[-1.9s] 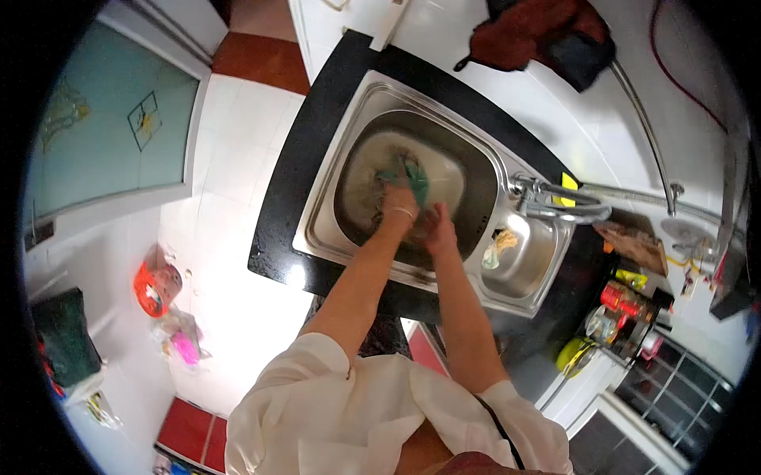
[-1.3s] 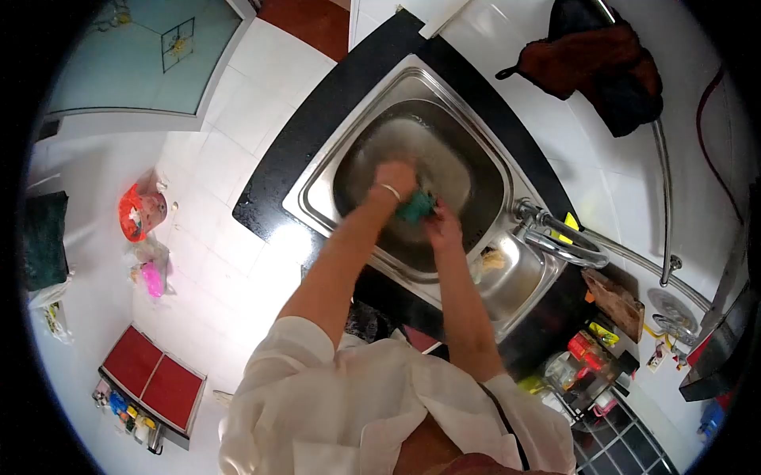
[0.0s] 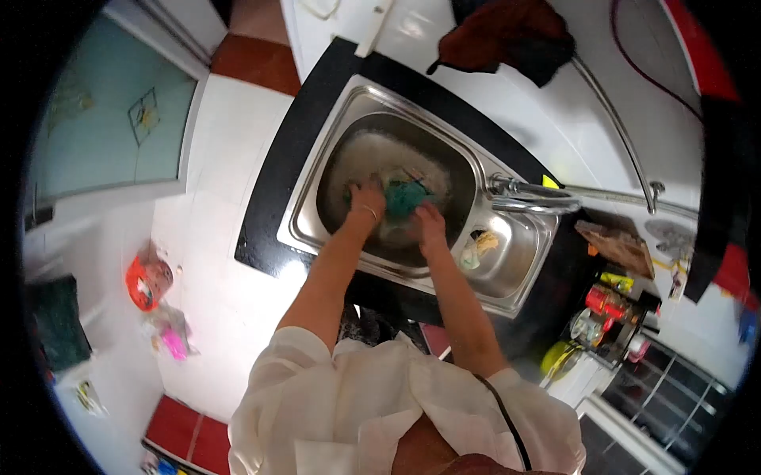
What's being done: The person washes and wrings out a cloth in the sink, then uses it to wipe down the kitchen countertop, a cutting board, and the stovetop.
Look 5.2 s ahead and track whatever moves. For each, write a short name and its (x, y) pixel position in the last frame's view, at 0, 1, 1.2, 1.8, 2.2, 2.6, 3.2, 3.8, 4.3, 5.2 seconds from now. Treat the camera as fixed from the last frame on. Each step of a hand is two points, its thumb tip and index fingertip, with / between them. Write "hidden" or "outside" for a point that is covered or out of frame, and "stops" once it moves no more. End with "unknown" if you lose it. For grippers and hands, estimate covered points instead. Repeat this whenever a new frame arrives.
teal patterned cloth: (404, 197) (403, 219) (384, 213) (379, 212) (383, 194) (384, 193) (380, 194) (406, 194) (377, 191) (361, 197)
chrome faucet lever: (491, 190) (498, 210) (506, 218) stops
left hand: (375, 201)/(370, 189) (392, 205)/(391, 197) (365, 186)/(375, 175) (395, 235)/(398, 234) (389, 172)/(387, 163) (380, 184)/(388, 175) (402, 196)/(404, 193) (382, 204)/(386, 200) (394, 184)/(399, 178) (382, 197)/(385, 197)
right hand: (418, 208)/(422, 202) (512, 221)/(503, 218) (455, 222)/(446, 219) (395, 203)/(385, 195) (413, 218)/(412, 212) (388, 216)/(380, 213) (393, 203)/(385, 200) (399, 207)/(391, 203) (383, 208)/(383, 211) (378, 199)/(372, 192)

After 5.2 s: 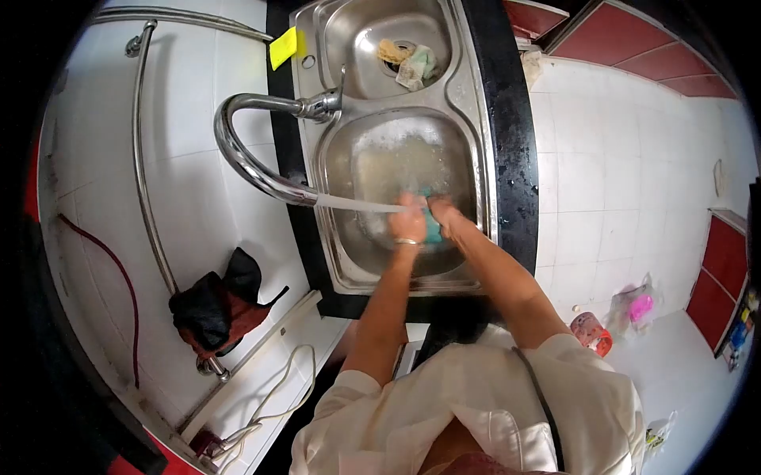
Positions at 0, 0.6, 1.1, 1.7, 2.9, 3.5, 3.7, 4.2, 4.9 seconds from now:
teal patterned cloth: (429, 218) (411, 182) (422, 212) (397, 223) (374, 252) (368, 250) (370, 253) (378, 251) (378, 267)
left hand: (416, 204)/(414, 200) (406, 217)/(404, 206) (412, 251)/(419, 253) (368, 212)/(379, 201) (359, 228)/(388, 178) (358, 203)/(370, 189) (369, 200)/(377, 205) (362, 206)/(378, 193) (387, 226)/(392, 225)
right hand: (422, 199)/(422, 202) (431, 193)/(434, 186) (406, 195)/(404, 205) (395, 204)/(404, 199) (360, 259)/(363, 236) (348, 272)/(355, 268) (349, 280)/(362, 274) (358, 276)/(365, 263) (358, 291)/(373, 294)

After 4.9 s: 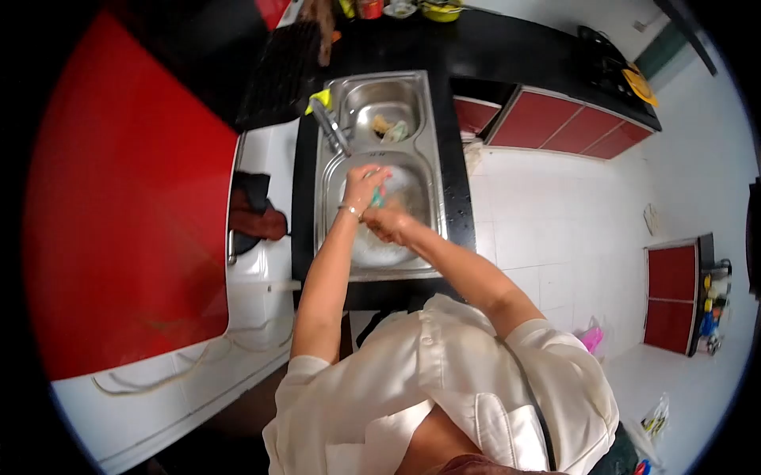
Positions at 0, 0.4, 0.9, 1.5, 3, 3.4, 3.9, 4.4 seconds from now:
teal patterned cloth: (377, 199) (383, 218) (383, 245) (389, 247) (589, 230) (576, 168) (537, 35) (502, 47)
left hand: (388, 171)/(388, 177) (385, 189)/(387, 199) (382, 220)/(386, 225) (384, 240)/(387, 230) (599, 205)/(577, 215) (562, 155)/(562, 158) (517, 22)/(513, 22) (494, 62)/(489, 52)
right hand: (361, 216)/(370, 220) (369, 230)/(381, 229) (374, 255)/(385, 253) (400, 227)/(397, 240) (599, 223)/(598, 219) (582, 160)/(577, 162) (553, 35)/(554, 34) (507, 50)/(506, 40)

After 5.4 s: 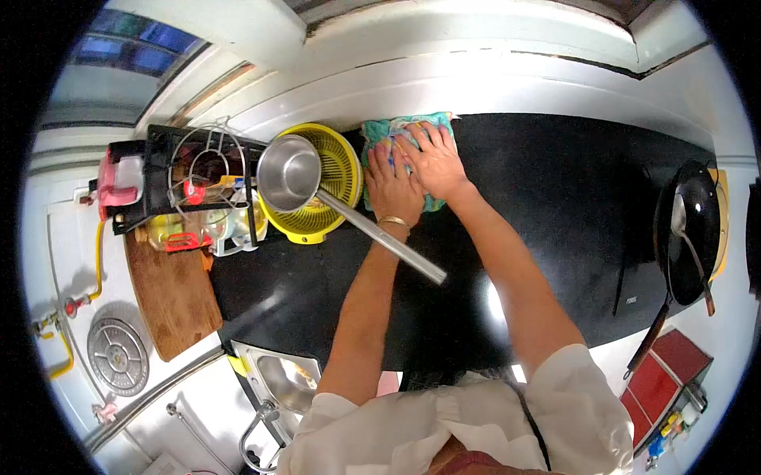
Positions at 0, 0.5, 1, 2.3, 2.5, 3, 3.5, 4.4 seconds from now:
teal patterned cloth: (407, 152) (458, 153) (585, 201) (245, 271) (233, 277) (241, 316) (340, 350) (594, 292)
left hand: (413, 172)/(393, 146) (460, 173)/(444, 143) (580, 224)/(585, 194) (253, 289)/(238, 274) (242, 293)/(228, 281) (256, 333)/(239, 326) (363, 370)/(336, 359) (586, 310)/(598, 288)
right hand: (408, 160)/(399, 135) (461, 171)/(455, 135) (585, 212)/(595, 193) (248, 280)/(238, 261) (235, 284)/(223, 270) (246, 330)/(233, 319) (352, 368)/(336, 357) (590, 294)/(607, 282)

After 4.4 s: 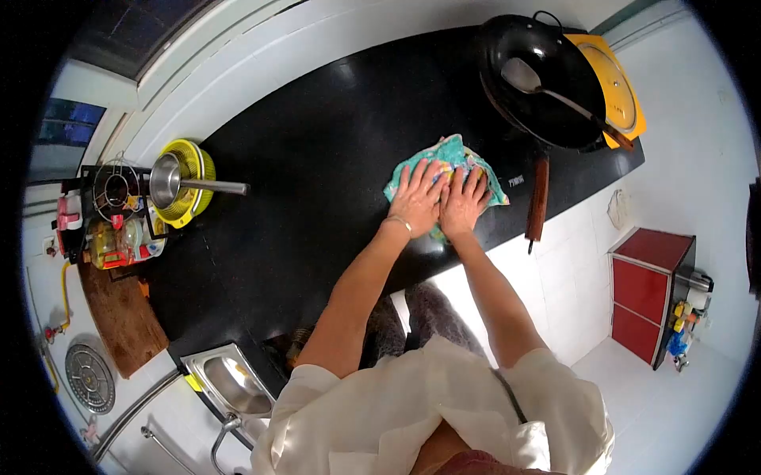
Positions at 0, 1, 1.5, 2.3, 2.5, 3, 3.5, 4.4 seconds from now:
teal patterned cloth: (446, 182) (392, 62) (329, 88) (427, 193) (441, 171) (512, 161) (501, 182) (541, 205)
left hand: (442, 201)/(444, 174) (391, 68)/(389, 48) (321, 104)/(314, 82) (432, 225)/(420, 195) (450, 196)/(440, 169) (507, 183)/(509, 158) (501, 209)/(502, 179) (541, 232)/(543, 210)
right hand: (446, 187)/(460, 169) (397, 57)/(404, 47) (323, 88)/(331, 70) (430, 207)/(430, 185) (453, 186)/(450, 164) (522, 170)/(526, 155) (498, 193)/(506, 170) (552, 218)/(550, 207)

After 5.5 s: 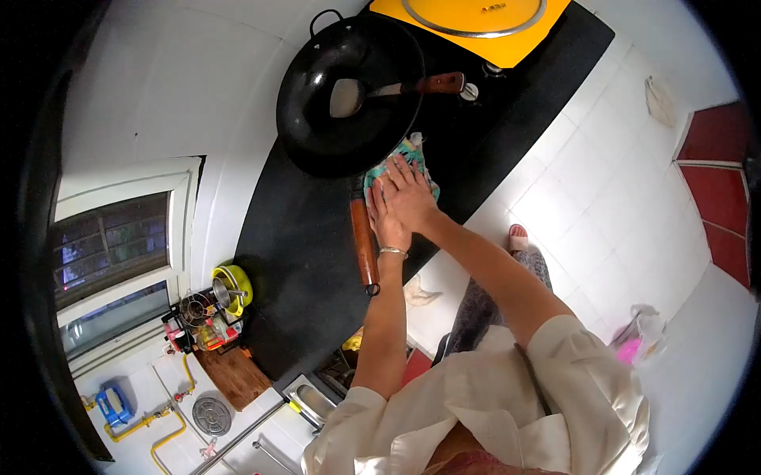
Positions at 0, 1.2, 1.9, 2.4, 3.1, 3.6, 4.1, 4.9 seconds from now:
teal patterned cloth: (402, 172) (561, 51) (585, 41) (528, 91) (457, 94) (435, 50) (456, 96) (511, 109)
left hand: (411, 205)/(385, 180) (575, 82)/(559, 50) (584, 80)/(584, 50) (532, 143)/(515, 107) (469, 112)/(452, 94) (454, 67)/(437, 51) (459, 129)/(438, 110) (540, 137)/(517, 115)
right hand: (389, 200)/(384, 172) (571, 59)/(562, 43) (586, 61)/(585, 44) (519, 117)/(510, 97) (428, 95)/(428, 85) (420, 58)/(426, 40) (432, 135)/(434, 115) (527, 132)/(517, 123)

